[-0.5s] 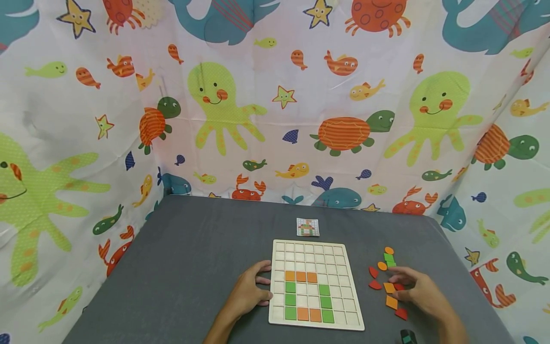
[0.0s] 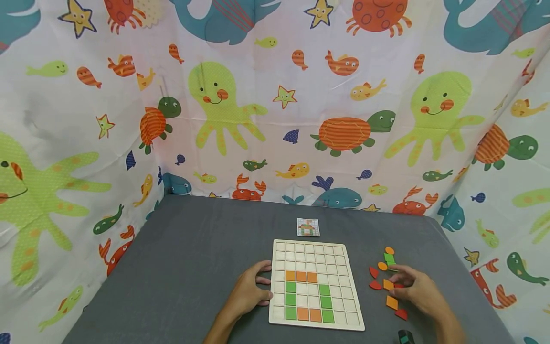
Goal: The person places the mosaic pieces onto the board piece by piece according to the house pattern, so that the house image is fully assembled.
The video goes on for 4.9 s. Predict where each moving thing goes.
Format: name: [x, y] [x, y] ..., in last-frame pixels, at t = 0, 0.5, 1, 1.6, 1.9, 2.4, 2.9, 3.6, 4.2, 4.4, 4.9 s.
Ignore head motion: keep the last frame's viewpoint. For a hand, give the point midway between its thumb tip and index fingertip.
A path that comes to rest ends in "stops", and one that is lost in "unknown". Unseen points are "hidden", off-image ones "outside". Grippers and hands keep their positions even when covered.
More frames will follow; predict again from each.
orange square tile: [388, 285] [381, 277] [355, 272] [333, 274] [327, 276] [323, 278] stops
right hand: [389, 277] [382, 271] [356, 265] [333, 267] [328, 269] [322, 272] [324, 270] [327, 268] [349, 261] [358, 260] [372, 263]

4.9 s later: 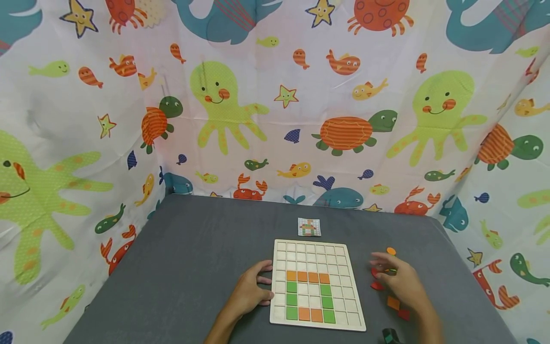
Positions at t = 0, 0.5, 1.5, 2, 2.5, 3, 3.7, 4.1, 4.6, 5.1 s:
red quarter-circle tile: [375, 272] [375, 272] [374, 273] [374, 273] [373, 273] [368, 272] [343, 272] [336, 276] stops
right hand: [373, 263] [377, 267] [375, 268] [374, 268] [372, 267] [366, 263] [342, 264] [335, 268] stops

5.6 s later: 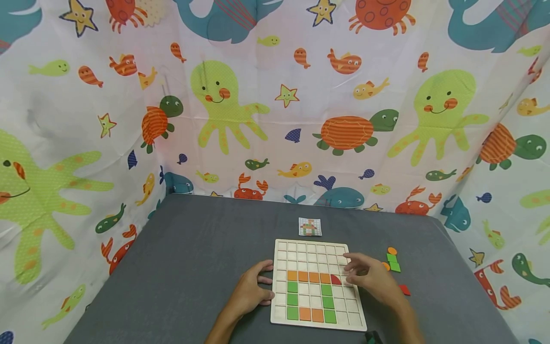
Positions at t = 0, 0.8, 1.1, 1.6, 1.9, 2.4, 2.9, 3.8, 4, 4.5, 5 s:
red quarter-circle tile: [405, 290] hidden hidden [403, 289] [403, 287] [401, 286] [399, 285] [396, 282] [391, 278] [362, 267] [331, 266]
right hand: [345, 266] [381, 263] [393, 269] [403, 277] [404, 279] [402, 279] [398, 278] [396, 274] [391, 269] [362, 258] [332, 257]

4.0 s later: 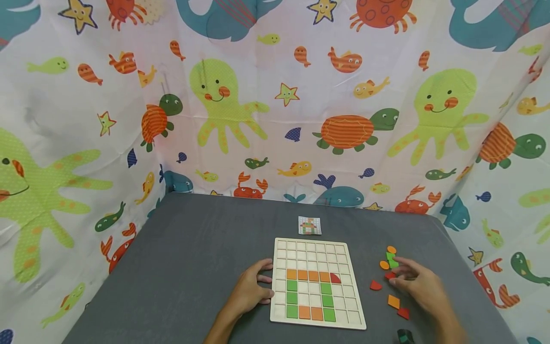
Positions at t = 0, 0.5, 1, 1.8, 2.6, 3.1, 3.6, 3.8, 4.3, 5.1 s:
red quarter-circle tile: [390, 276] [362, 265] [331, 264] [295, 270] [281, 274] stops
right hand: [390, 268] [361, 256] [332, 256] [296, 261] [281, 266] stops

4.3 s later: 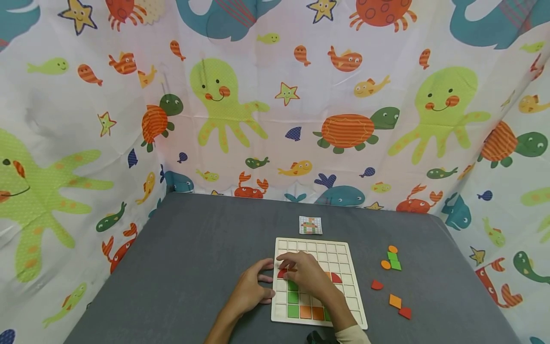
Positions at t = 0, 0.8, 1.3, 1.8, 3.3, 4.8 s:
right hand: [283, 266] [284, 265] [297, 258] [320, 255] [371, 273] [376, 275]

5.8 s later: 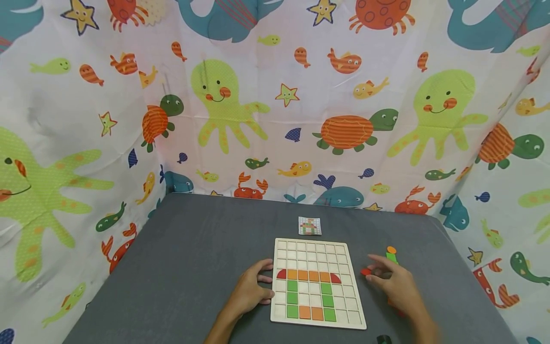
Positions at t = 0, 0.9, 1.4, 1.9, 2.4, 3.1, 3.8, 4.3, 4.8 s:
red quarter-circle tile: [366, 271] [329, 266] [311, 263] [297, 261] [293, 263] stops
right hand: [367, 266] [330, 258] [313, 255] [299, 253] [294, 256] stops

